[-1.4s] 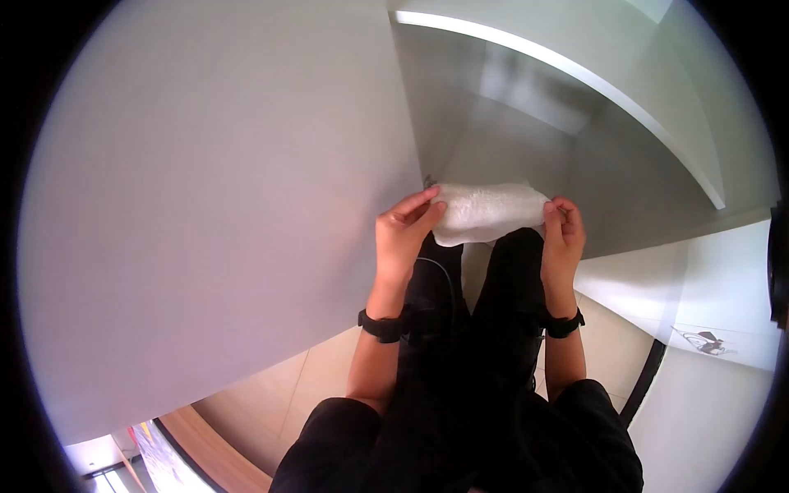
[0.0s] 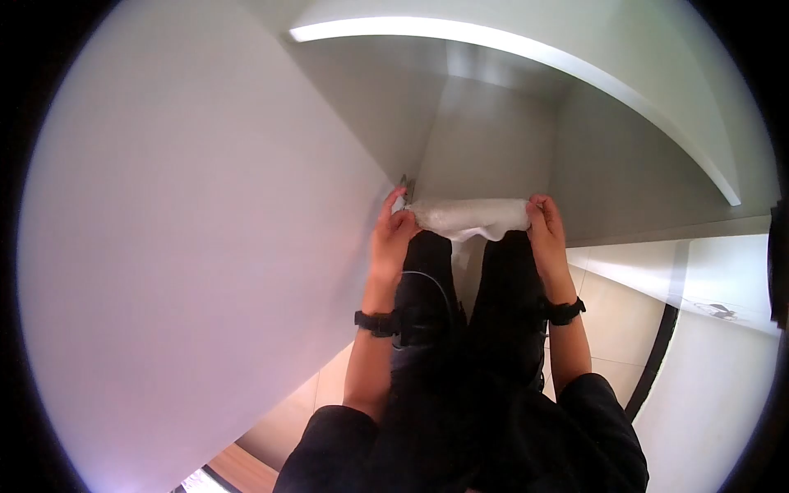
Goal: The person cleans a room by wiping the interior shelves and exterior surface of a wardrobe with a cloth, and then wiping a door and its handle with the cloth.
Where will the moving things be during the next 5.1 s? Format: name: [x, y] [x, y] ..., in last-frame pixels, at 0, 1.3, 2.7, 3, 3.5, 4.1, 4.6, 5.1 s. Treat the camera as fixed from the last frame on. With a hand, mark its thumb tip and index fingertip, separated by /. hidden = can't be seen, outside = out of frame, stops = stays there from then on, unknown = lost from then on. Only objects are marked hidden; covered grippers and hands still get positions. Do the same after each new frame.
white cleaning cloth: [469, 217] [605, 297] outside outside outside [718, 99] [705, 257] [689, 226]
left hand: [413, 217]/[405, 190] [446, 268]/[424, 222] [415, 2]/outside outside [557, 28]/outside [671, 124]/[711, 104] [643, 275]/[685, 278] [655, 217]/[687, 194]
right hand: [525, 204]/[525, 204] [628, 453]/[687, 418] outside outside unknown

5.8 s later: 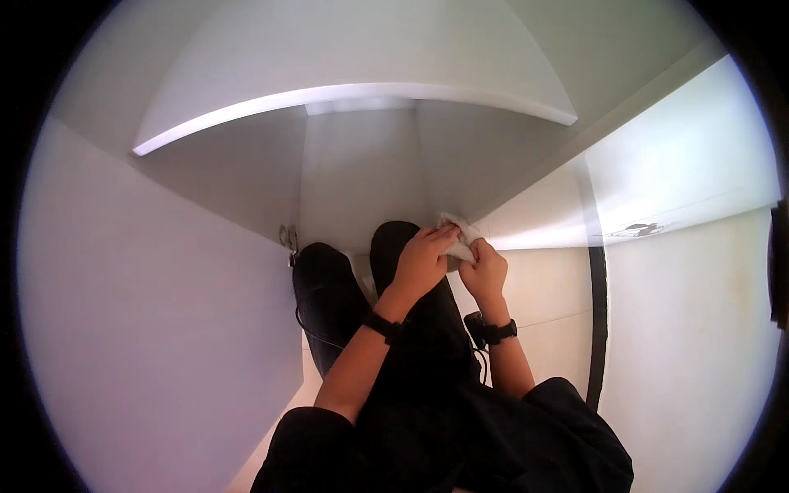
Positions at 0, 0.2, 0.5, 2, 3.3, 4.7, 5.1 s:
white cleaning cloth: [460, 238] [505, 226] [572, 178] [371, 247] [364, 247] [392, 220] [362, 256]
left hand: [442, 247]/[458, 222] [480, 227]/[519, 210] [515, 187]/[559, 158] [349, 213]/[363, 207] [316, 235]/[318, 223] [326, 241]/[320, 222] [308, 244]/[302, 238]
right hand: [469, 255]/[476, 253] [520, 240]/[530, 251] [555, 196]/[571, 220] [421, 251]/[421, 213] [415, 227]/[408, 224] [430, 212]/[428, 198] [397, 246]/[403, 226]

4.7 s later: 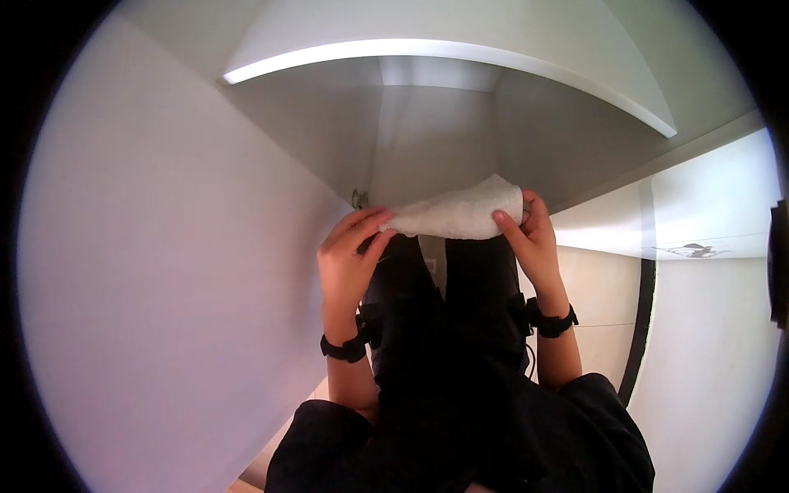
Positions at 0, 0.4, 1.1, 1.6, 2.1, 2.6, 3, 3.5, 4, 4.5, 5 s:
white cleaning cloth: [459, 212] [423, 247] [443, 241] [398, 253] [413, 253] [383, 255] [411, 251] [431, 264] [461, 237] [612, 216] [560, 195]
left hand: [386, 227]/[381, 207] [366, 229]/[361, 221] [377, 230]/[393, 225] [360, 238]/[398, 216] [376, 262]/[392, 222] [349, 259]/[375, 220] [417, 279]/[396, 207] [420, 275]/[417, 233] [459, 231]/[434, 200] [601, 235]/[598, 155] [542, 201]/[546, 151]
right hand: [499, 209]/[498, 192] [461, 241]/[469, 220] [444, 202]/[450, 212] [423, 257]/[423, 258] [453, 254]/[457, 248] [416, 294]/[423, 271] [428, 265]/[432, 244] [451, 285]/[450, 249] [478, 266]/[489, 232] [572, 261]/[599, 221] [527, 231]/[570, 203]

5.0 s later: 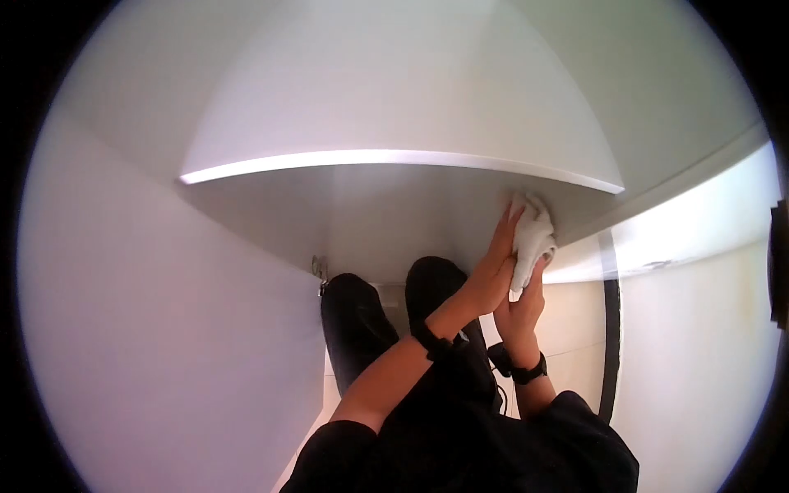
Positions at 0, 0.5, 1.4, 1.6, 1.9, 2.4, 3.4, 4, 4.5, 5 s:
white cleaning cloth: [533, 243] [576, 207] [422, 256] [400, 264] [406, 272] [382, 270] [372, 304] [398, 305] [400, 304] [395, 273]
left hand: [517, 250]/[519, 206] [547, 208]/[543, 160] [381, 229]/[427, 228] [371, 252]/[387, 235] [368, 267]/[386, 257] [370, 286]/[377, 269] [373, 262]/[376, 256] [392, 290]/[386, 274] [351, 284]/[350, 262] [307, 287]/[289, 256]
right hand: [503, 276]/[542, 250] [527, 228]/[576, 210] [425, 294]/[428, 252] [410, 303]/[416, 249] [430, 277]/[440, 242] [426, 278]/[438, 232] [395, 311]/[400, 279] [410, 265]/[408, 266] [469, 231]/[454, 226] [512, 232]/[503, 229]

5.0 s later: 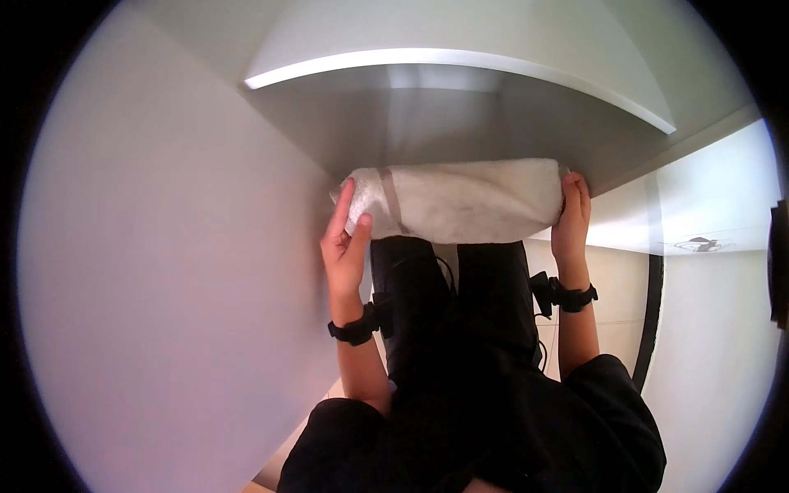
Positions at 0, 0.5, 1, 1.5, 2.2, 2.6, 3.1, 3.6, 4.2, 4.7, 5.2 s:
white cleaning cloth: [454, 201] [451, 212] [465, 263] [423, 249] [518, 208] [491, 43] [465, 48] [502, 44] [502, 52] [582, 87] [580, 83]
left hand: [363, 209]/[346, 178] [387, 214]/[351, 189] [452, 259]/[452, 216] [438, 233]/[430, 213] [489, 231]/[503, 201] [463, 66]/outside [365, 68]/outside [464, 35]/[474, 3] [469, 29]/[476, 14] [553, 76]/[572, 48] [538, 85]/[564, 43]
right hand: [570, 174]/[560, 171] [553, 163]/[553, 155] [468, 224]/[477, 209] [461, 262]/[474, 219] [553, 223]/[553, 185] [511, 60]/outside [401, 32]/outside [531, 37]/[545, 16] [530, 36]/[544, 24] [601, 87]/[613, 57] [598, 83]/[604, 45]

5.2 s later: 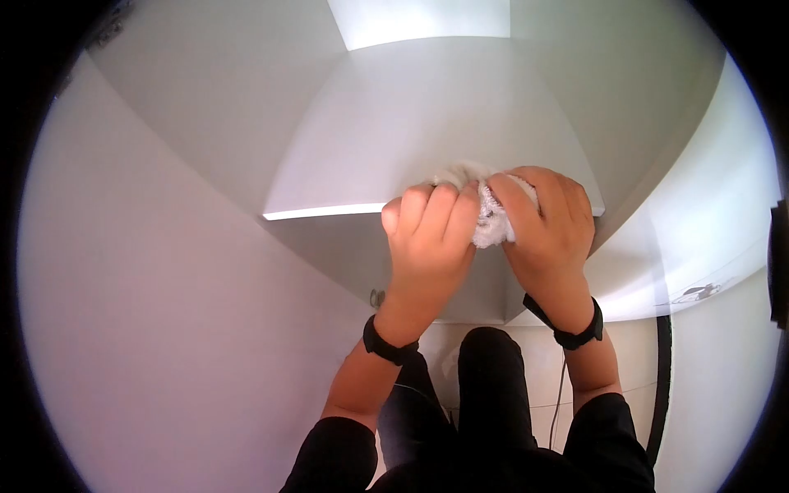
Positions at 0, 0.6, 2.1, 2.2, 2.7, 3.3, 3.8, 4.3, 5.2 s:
white cleaning cloth: [488, 210] [420, 198] hidden hidden hidden hidden hidden hidden hidden
left hand: [463, 215]/[472, 182] [406, 183]/[398, 174] unknown
right hand: [508, 202]/[499, 175] [435, 175]/[431, 165] outside unknown

